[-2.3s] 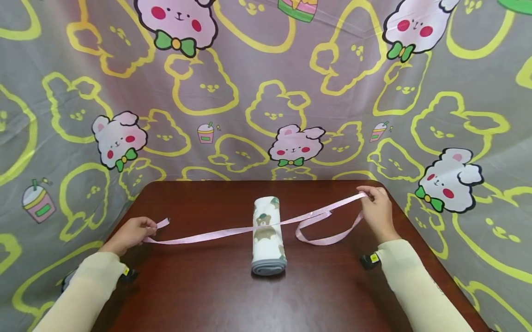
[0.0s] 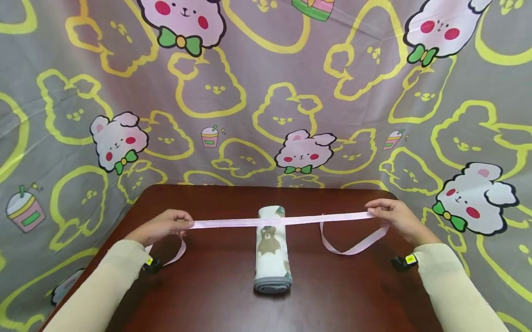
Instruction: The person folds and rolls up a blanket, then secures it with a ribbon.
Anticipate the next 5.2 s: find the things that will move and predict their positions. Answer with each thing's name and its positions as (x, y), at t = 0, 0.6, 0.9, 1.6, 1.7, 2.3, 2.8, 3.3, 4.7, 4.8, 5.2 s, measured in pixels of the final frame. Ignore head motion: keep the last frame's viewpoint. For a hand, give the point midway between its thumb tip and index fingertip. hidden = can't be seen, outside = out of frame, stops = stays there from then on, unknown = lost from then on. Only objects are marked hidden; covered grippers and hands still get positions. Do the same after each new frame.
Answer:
pink satin ribbon: (278, 221) (276, 203) (275, 224) (276, 224) (277, 224) (271, 224) (271, 224) (268, 217) (255, 210) stops
left hand: (192, 228) (155, 203) (166, 212) (173, 221) (174, 221) (168, 224) (165, 218) (159, 212) (169, 205) (171, 205) (186, 202)
right hand: (368, 210) (404, 195) (393, 219) unknown

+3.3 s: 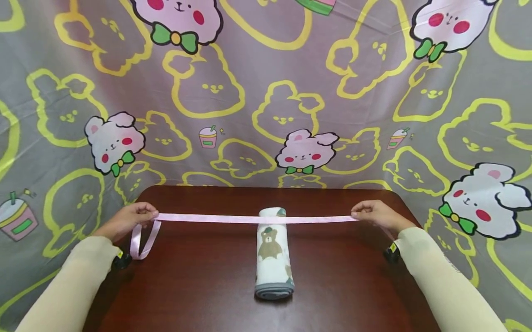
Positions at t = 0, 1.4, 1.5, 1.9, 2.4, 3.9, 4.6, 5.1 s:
pink satin ribbon: (269, 219) (256, 212) (255, 212) (255, 212) (253, 212) (254, 221) (253, 228) (253, 235)
left hand: (157, 215) (167, 208) (169, 208) (185, 204) (205, 215) unknown
right hand: (354, 215) (362, 208) (361, 208) (350, 205) (330, 216) (335, 228) (337, 236) (340, 243)

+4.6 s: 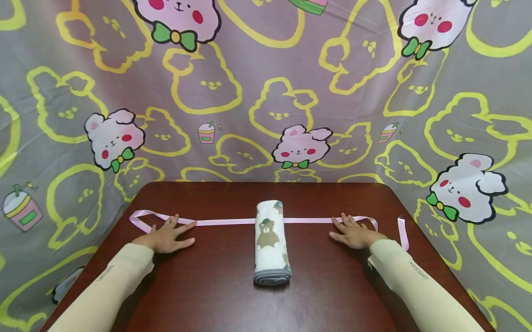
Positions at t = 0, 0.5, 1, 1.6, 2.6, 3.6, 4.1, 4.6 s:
pink satin ribbon: (251, 221) (251, 227) (250, 231) (250, 236) stops
right hand: (331, 227) (335, 234) (336, 239) (339, 245) (351, 231) (364, 237) (357, 229) (363, 243)

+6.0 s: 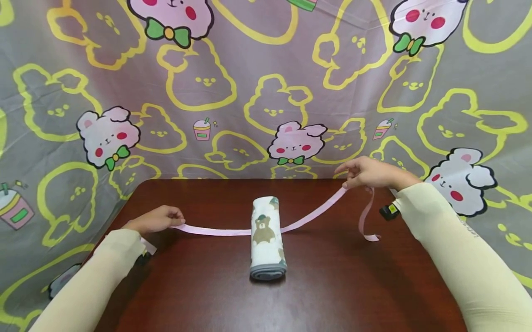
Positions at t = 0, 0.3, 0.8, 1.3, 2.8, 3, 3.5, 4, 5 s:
pink satin ribbon: (246, 232) (247, 232) (247, 232) (247, 232) (269, 225) (264, 227) (263, 228) (244, 234) (261, 229)
right hand: (339, 181) (326, 165) (291, 152) (255, 144) (145, 248) (138, 266) (156, 262) (213, 220) (276, 219)

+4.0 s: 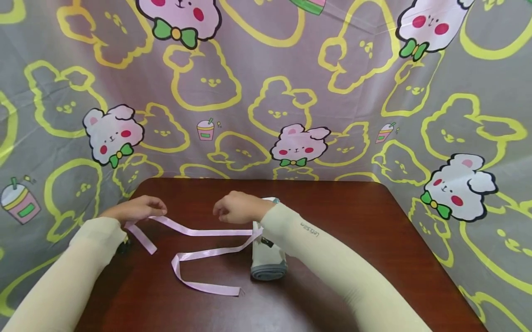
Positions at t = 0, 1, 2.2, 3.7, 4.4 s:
pink satin ribbon: (246, 233) (263, 229) (265, 230) (269, 231) (271, 237)
left hand: (166, 214) (151, 209) (172, 179) (286, 168) (320, 207)
right hand: (216, 219) (278, 220) (278, 228) (280, 229) (289, 223)

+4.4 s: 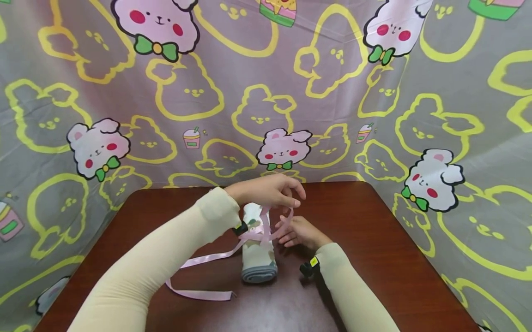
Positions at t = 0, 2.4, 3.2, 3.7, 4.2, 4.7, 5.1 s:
left hand: (301, 204) (239, 242) (245, 236) (245, 237) (248, 239) (249, 233) (251, 232)
right hand: (277, 225) (317, 233) (268, 237) (273, 239) (261, 238) (261, 244) (259, 246)

